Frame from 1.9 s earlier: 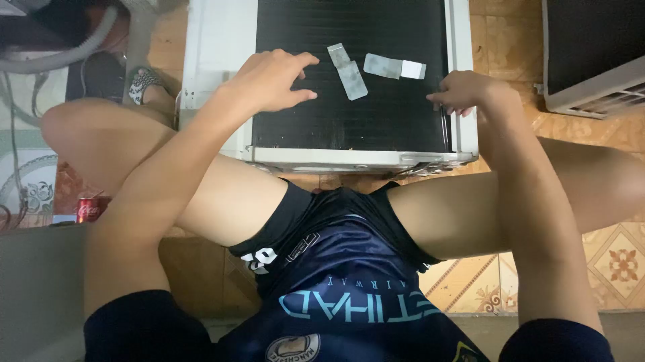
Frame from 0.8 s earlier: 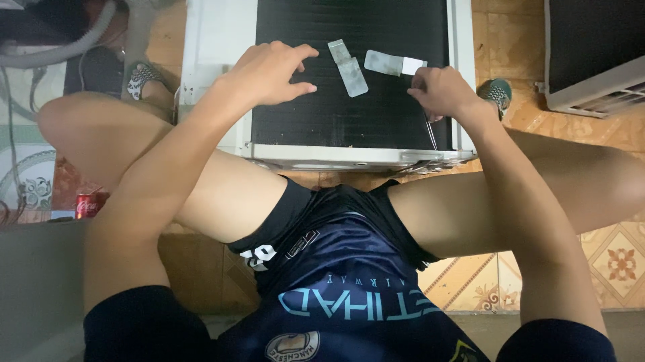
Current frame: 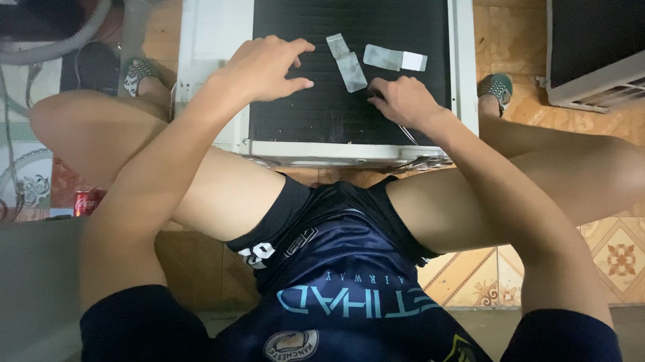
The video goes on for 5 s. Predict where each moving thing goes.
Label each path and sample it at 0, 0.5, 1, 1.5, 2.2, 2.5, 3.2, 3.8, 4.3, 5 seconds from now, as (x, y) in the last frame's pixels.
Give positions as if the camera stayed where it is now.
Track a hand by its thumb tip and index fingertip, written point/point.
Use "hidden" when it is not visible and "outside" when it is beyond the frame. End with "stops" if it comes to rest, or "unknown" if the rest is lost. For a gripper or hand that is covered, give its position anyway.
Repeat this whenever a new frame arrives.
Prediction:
metal tweezers: (398, 121) (383, 121) (355, 118) (347, 111) (352, 102) (354, 101) (359, 101) (360, 102) (358, 101) (354, 101)
left hand: (305, 80)/(308, 46) (302, 81)/(308, 46) (300, 80)/(306, 45) (298, 78)/(303, 44) (298, 85)/(306, 54) (318, 117)/(318, 109) (338, 139)/(328, 134) (338, 144)/(328, 134) (335, 139)/(331, 131) (345, 113)/(331, 116)
right hand: (373, 98)/(374, 91) (360, 104)/(361, 96) (337, 102)/(337, 94) (336, 86)/(340, 78) (364, 61)/(368, 59) (361, 64)/(365, 60) (365, 62)/(371, 59) (367, 64)/(371, 62) (365, 63)/(370, 61) (365, 62)/(366, 59)

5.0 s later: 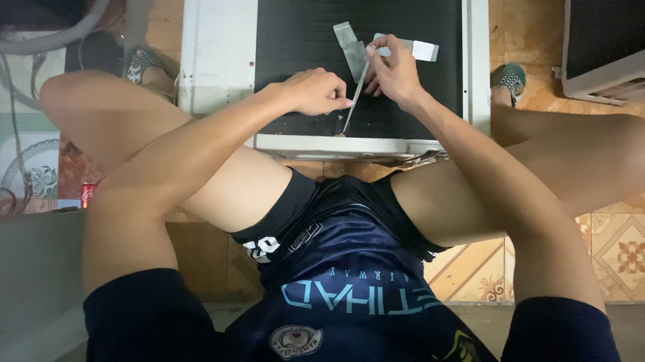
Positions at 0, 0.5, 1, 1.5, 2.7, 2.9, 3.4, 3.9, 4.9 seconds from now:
right hand: (370, 51)/(371, 48) (367, 53)/(368, 49) (368, 52)/(366, 48) (367, 51)/(367, 51) (367, 51)/(365, 49) (366, 52)/(364, 50) (367, 51)/(363, 50) (369, 44)/(367, 42) (354, 66)/(359, 74)

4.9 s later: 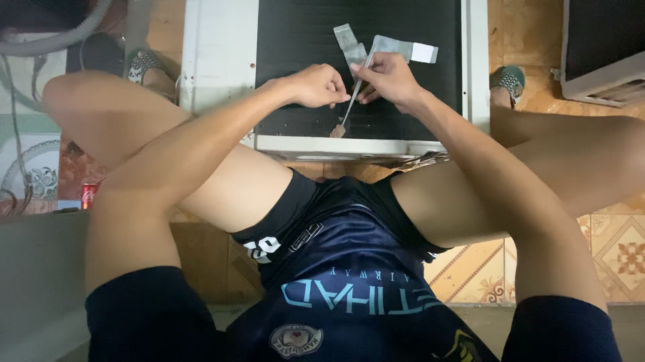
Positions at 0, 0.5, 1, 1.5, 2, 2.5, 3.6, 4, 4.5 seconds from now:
metal tweezers: (359, 83) (358, 84) (357, 91) (365, 70) (499, 32) outside (440, 104) (428, 110) (419, 111)
small brown dry leaf: (338, 132) (338, 132) (336, 132) (336, 112) hidden hidden hidden hidden hidden
left hand: (342, 99)/(339, 102) (331, 130)/(329, 111) (330, 132)/(328, 110) (336, 81)/(327, 68) (326, 57)/(317, 49) (324, 62)/(315, 51) (318, 87)/(304, 83) stops
right hand: (354, 68)/(359, 76) (354, 71)/(358, 78) (352, 77)/(358, 85) (364, 52)/(369, 63) outside outside (441, 113)/(437, 111) (431, 116)/(426, 116) (416, 117)/(419, 116)

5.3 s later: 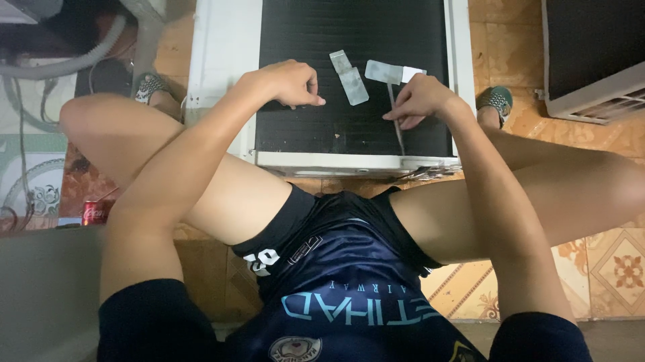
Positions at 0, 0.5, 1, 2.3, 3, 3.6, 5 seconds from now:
metal tweezers: (396, 119) (378, 122) (377, 126) (313, 123) (249, 148) (286, 119) (280, 127)
left hand: (320, 105)/(305, 100) (315, 103)/(304, 100) (314, 103)/(303, 96) (308, 89)/(301, 76) (255, 89)/(244, 67) (243, 58)/(232, 34) (248, 54)/(234, 29)
right hand: (390, 118)/(397, 117) (374, 127)/(378, 120) (375, 132)/(372, 119) (304, 116)/(306, 96) (251, 116)/(257, 104) (289, 98)/(298, 84) (283, 111)/(293, 106)

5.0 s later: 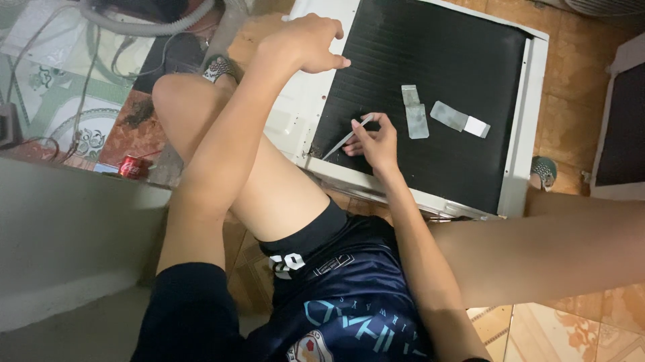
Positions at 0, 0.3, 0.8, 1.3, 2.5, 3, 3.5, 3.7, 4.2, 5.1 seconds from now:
metal tweezers: (348, 137) (345, 138) (355, 136) (346, 142) (352, 142) (351, 138) (356, 144) (353, 143) (344, 144) (370, 144)
right hand: (356, 123)/(365, 120) (357, 125)/(366, 127) (371, 119)/(379, 118) (353, 129)/(361, 131) (359, 128)/(365, 128) (368, 126)/(377, 126) (363, 130)/(365, 127) (361, 130)/(363, 127) (353, 131)/(358, 135) (374, 130)/(375, 114)

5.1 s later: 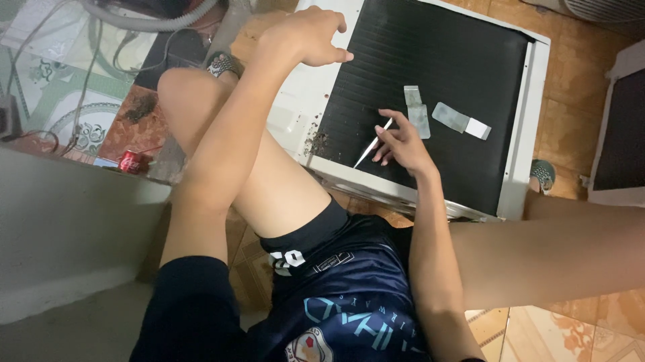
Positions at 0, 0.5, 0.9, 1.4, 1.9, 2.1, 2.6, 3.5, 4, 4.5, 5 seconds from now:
metal tweezers: (374, 142) (364, 138) (361, 138) (357, 138) (349, 137) (349, 134) (374, 134) (373, 131) (364, 134) (378, 123) (383, 118)
left hand: (343, 54)/(337, 27) (342, 56)/(337, 28) (342, 55)/(336, 26) (342, 56)/(336, 29) (341, 56)/(337, 27) (342, 55)/(336, 29) (342, 56)/(336, 29) (341, 57)/(336, 29) (342, 59)/(338, 31) (331, 141)/(334, 119) (325, 148)/(342, 115)
right hand: (378, 128)/(379, 112) (368, 125)/(370, 113) (369, 122)/(372, 108) (363, 123)/(368, 110) (361, 123)/(367, 117) (365, 120)/(371, 117) (389, 116)/(394, 103) (391, 115)/(399, 103) (379, 118)/(383, 107) (404, 108)/(409, 102) (411, 104)/(415, 100)

